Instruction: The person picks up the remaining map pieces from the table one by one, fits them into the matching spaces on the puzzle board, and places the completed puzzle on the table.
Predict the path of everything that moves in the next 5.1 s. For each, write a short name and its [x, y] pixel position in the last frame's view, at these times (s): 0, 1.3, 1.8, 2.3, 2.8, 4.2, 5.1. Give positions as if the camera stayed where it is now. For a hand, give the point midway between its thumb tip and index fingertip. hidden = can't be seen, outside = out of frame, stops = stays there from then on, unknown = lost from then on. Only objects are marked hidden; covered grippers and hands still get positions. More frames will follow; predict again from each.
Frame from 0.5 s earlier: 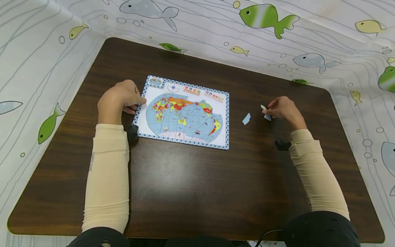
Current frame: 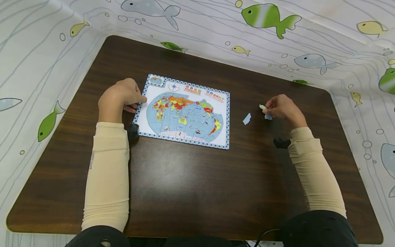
blue and green map puzzle piece: [266, 112] [238, 100] [231, 99] [220, 101] [214, 105] stops
right hand: [263, 110] [237, 98] [229, 96] [218, 97] [211, 101] [242, 119] [244, 118]

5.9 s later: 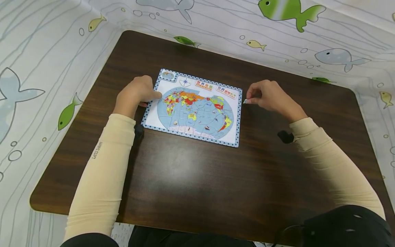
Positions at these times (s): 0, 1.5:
small light blue puzzle piece: [246, 102] [214, 92]
right hand: [247, 100] [209, 89]

